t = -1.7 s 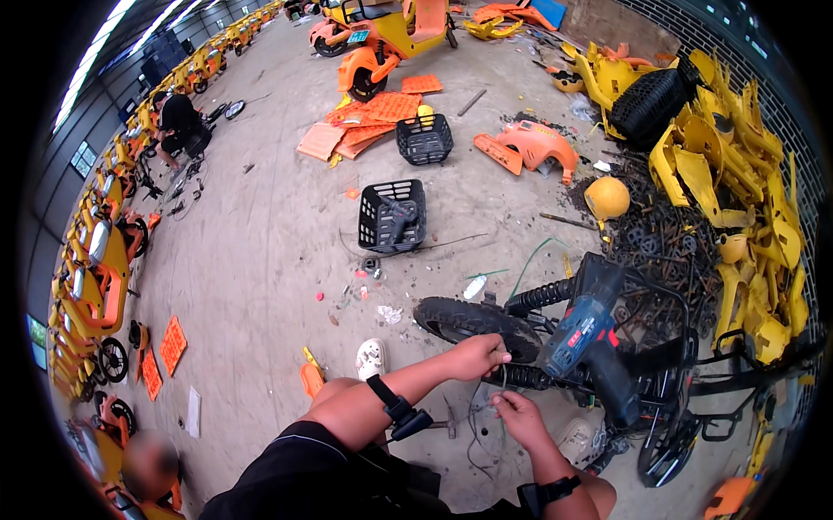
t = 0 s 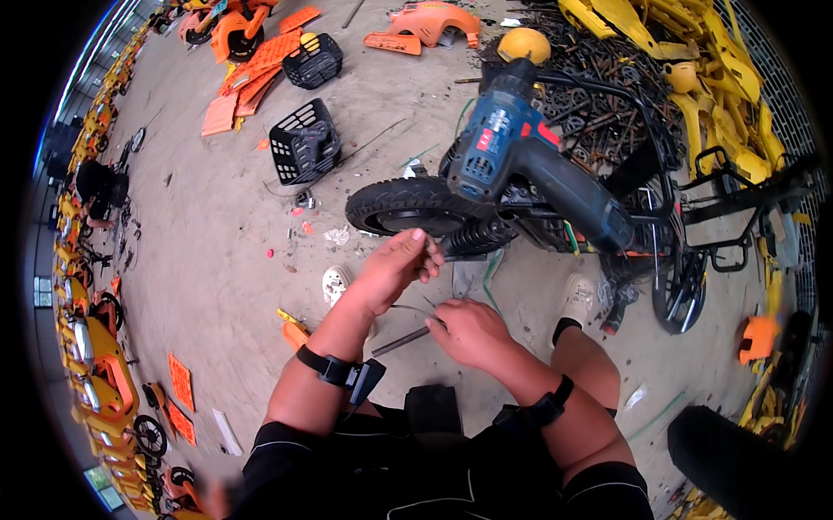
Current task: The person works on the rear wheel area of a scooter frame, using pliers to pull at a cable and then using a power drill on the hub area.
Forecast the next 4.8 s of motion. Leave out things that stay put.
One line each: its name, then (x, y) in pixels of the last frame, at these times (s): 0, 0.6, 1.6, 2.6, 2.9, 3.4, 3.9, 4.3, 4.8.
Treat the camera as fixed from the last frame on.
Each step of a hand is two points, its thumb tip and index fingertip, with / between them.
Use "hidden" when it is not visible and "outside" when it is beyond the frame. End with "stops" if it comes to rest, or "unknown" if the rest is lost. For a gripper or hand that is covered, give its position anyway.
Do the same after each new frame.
small black tubular socket: hidden (432, 251) (426, 246) (447, 240) (450, 253) (452, 260) (446, 264) stops
thin metal bit: (429, 303) (463, 276) (438, 257) (462, 252) (477, 256) (475, 267) (472, 272) stops
left hand: (416, 230)/(432, 249) (416, 247)/(435, 241) (414, 235)/(438, 244) (432, 236)/(442, 235) (440, 249)/(447, 254) (449, 261)/(447, 268) (448, 266)/(443, 275) stops
right hand: (431, 325)/(443, 325) (463, 291)/(473, 305) (447, 268)/(438, 269) (468, 259)/(461, 254) (465, 262)/(464, 250) (463, 269)/(463, 257) (461, 274)/(459, 263) stops

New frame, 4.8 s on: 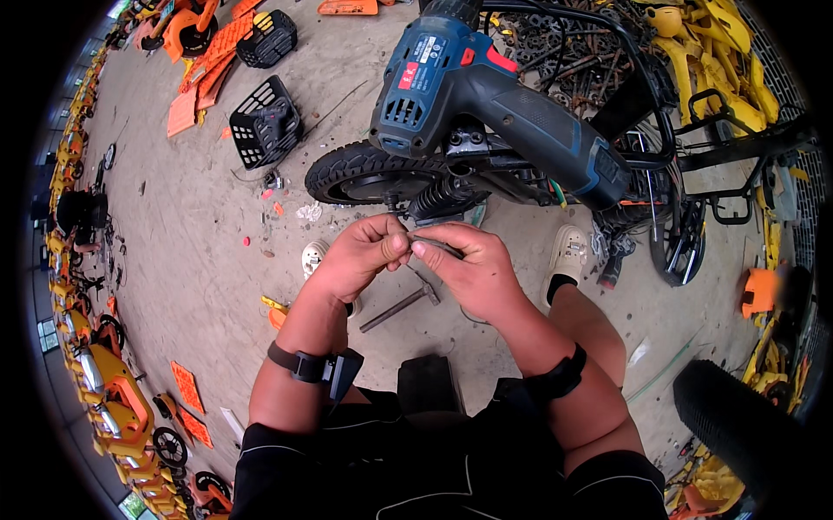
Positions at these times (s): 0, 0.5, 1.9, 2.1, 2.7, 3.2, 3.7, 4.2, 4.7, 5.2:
small black tubular socket: (405, 235) (405, 235) (408, 241) (408, 240) (410, 232) (416, 232) (419, 229) (393, 236) (368, 243) (384, 207)
thin metal bit: (436, 244) (436, 243) (437, 250) (437, 250) (437, 243) (447, 242) (444, 236) (434, 255) (412, 250) hidden
left hand: (402, 235)/(400, 250) (400, 232)/(400, 248) (407, 245)/(403, 255) (408, 245)/(404, 256) (403, 223)/(409, 232) (409, 226)/(416, 231) (415, 228)/(421, 238) (397, 224)/(397, 242) (366, 207)/(381, 236) (373, 205)/(388, 191)
right hand: (419, 249)/(415, 235) (418, 248)/(415, 235) (419, 255)/(417, 244) (420, 256)/(418, 244) (428, 246)/(419, 226) (431, 246)/(430, 225) (430, 240)/(430, 229) (422, 259)/(425, 249) (399, 281)/(414, 246) (521, 246)/(520, 241)

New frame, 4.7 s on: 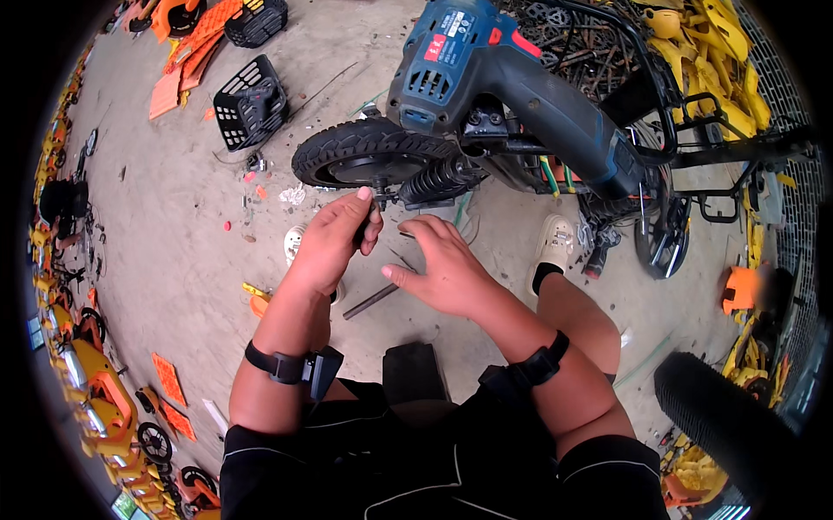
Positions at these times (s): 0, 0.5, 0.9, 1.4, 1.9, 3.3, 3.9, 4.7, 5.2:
green and yellow pliers: (557, 174) (557, 174) (557, 174) (549, 162) (507, 299) (428, 274) (433, 244) (447, 225) (440, 222)
small black tubular socket: (363, 226) (384, 188) (366, 213) (352, 210) hidden (380, 210) (396, 212) (402, 203) (400, 201)
left hand: (363, 188)/(377, 219) (373, 186)/(389, 172) (354, 216)/(373, 196) (336, 215)/(365, 192) (439, 227)/(453, 233) (361, 212)/(374, 207) (381, 211)/(387, 203) (389, 201)/(394, 202) (391, 201)/(396, 205)
right hand: (394, 267)/(409, 231) (514, 233)/(513, 228) (559, 175)/(577, 164) (564, 167)/(582, 157) (589, 291)/(591, 301) (433, 302)/(391, 262) (422, 282)/(414, 239) (446, 262)/(449, 208) (445, 261)/(448, 203)

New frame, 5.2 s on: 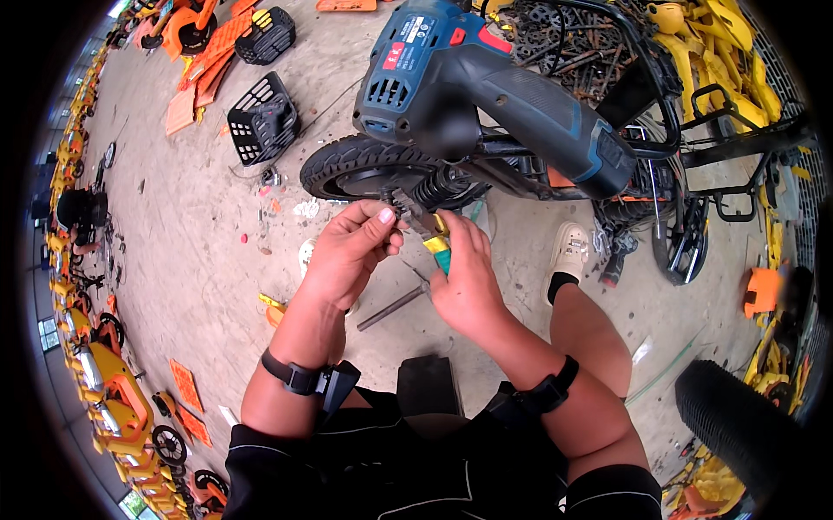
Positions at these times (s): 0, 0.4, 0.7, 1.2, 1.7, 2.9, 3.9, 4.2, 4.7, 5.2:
green and yellow pliers: (429, 231) (432, 231) (433, 233) (437, 234) (436, 231) (438, 228) (379, 232) (451, 236) (437, 227) (418, 230)
small black tubular socket: (394, 212) (396, 220) (397, 225) (400, 229) (401, 226) (401, 222) hidden hidden hidden hidden
left hand: (385, 212)/(391, 216) (387, 215)/(389, 214) (387, 222)/(391, 220) (392, 223)/(401, 221) (391, 224)/(398, 220) (389, 218)/(400, 213) (351, 222)/(354, 221) (417, 216)/(417, 218) (405, 206)/(406, 208) (388, 211)/(388, 214)
right hand: (445, 271)/(446, 213) (459, 261)/(453, 205) (462, 261)/(454, 205) (467, 257)/(457, 204) (464, 257)/(453, 198) (465, 255)/(455, 196) (407, 251)/(395, 203) (457, 260)/(451, 216) (430, 253)/(435, 224) (418, 255)/(427, 232)

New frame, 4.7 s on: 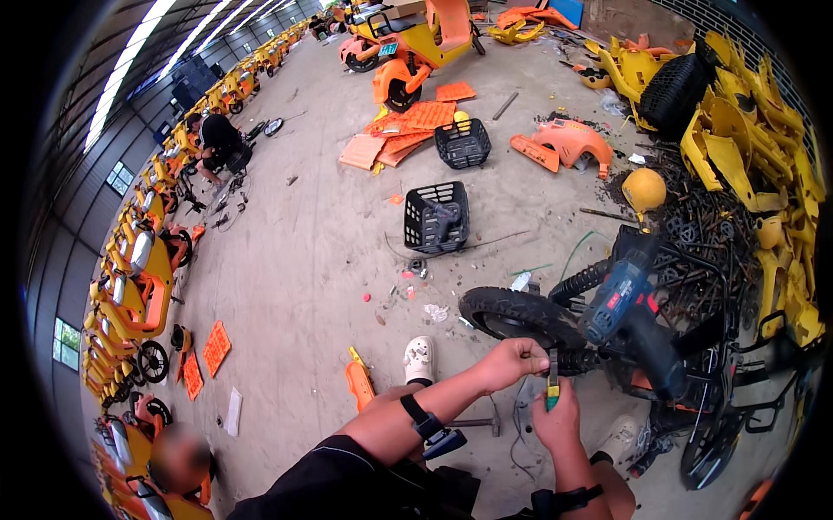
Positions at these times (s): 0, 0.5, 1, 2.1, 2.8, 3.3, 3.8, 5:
green and yellow pliers: (553, 383) (540, 380) (542, 377) (543, 400) (544, 397) (552, 382) (550, 384) (541, 395)
small black tubular socket: hidden hidden hidden (530, 346) (535, 354) (544, 365) (538, 372) (529, 382)
left hand: (546, 362)/(544, 364) (532, 360)/(530, 362) (536, 361)/(529, 357) (525, 340)/(529, 345) (533, 357)/(533, 353) (540, 367)/(537, 365) (537, 377)/(532, 367) (528, 390)/(521, 377)
right hand: (540, 399)/(552, 381) (532, 396)/(544, 384) (530, 388)/(541, 381) (529, 407)/(524, 400) (531, 412)/(533, 386) (550, 406)/(567, 368) (552, 409)/(566, 372) (546, 415)/(558, 381)

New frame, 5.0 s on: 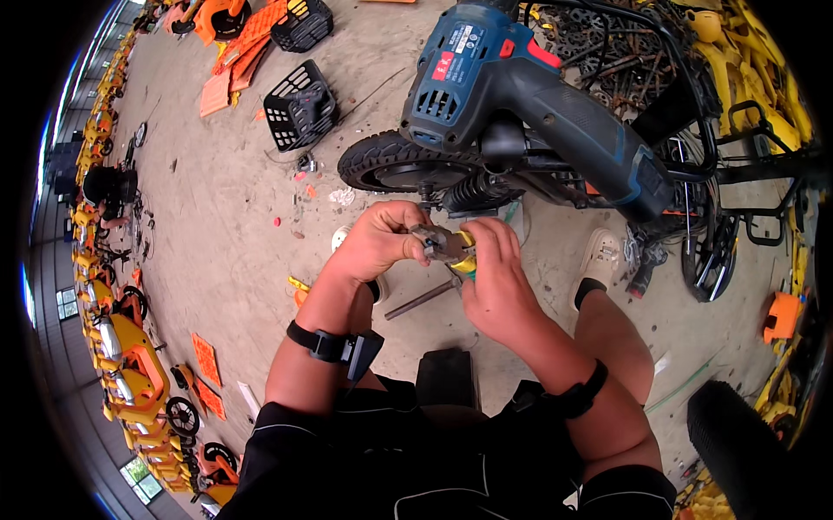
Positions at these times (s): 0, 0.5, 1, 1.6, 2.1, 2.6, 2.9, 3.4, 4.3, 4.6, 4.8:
green and yellow pliers: (456, 252) (463, 250) (470, 238) (438, 244) (450, 258) (475, 257) (479, 249) (480, 250) (480, 249) (476, 253) (471, 260)
left hand: (428, 255)/(414, 240) (432, 246)/(423, 238) (445, 218)/(438, 188) (418, 205)/(408, 185) (437, 211)/(428, 198) (465, 209)/(455, 194) (469, 202)/(459, 190) (460, 201)/(451, 196) (463, 201)/(458, 192) (461, 212)/(459, 201) (453, 215)/(451, 206)
right hand: (479, 275)/(469, 226) (483, 269)/(476, 228) (472, 261)/(467, 234) (420, 260)/(422, 245) (433, 261)/(430, 252) (461, 257)/(455, 248) (467, 248)/(461, 242) (465, 246)/(463, 243) (466, 248)/(463, 244) (462, 252)/(460, 247) (459, 260)/(453, 256)

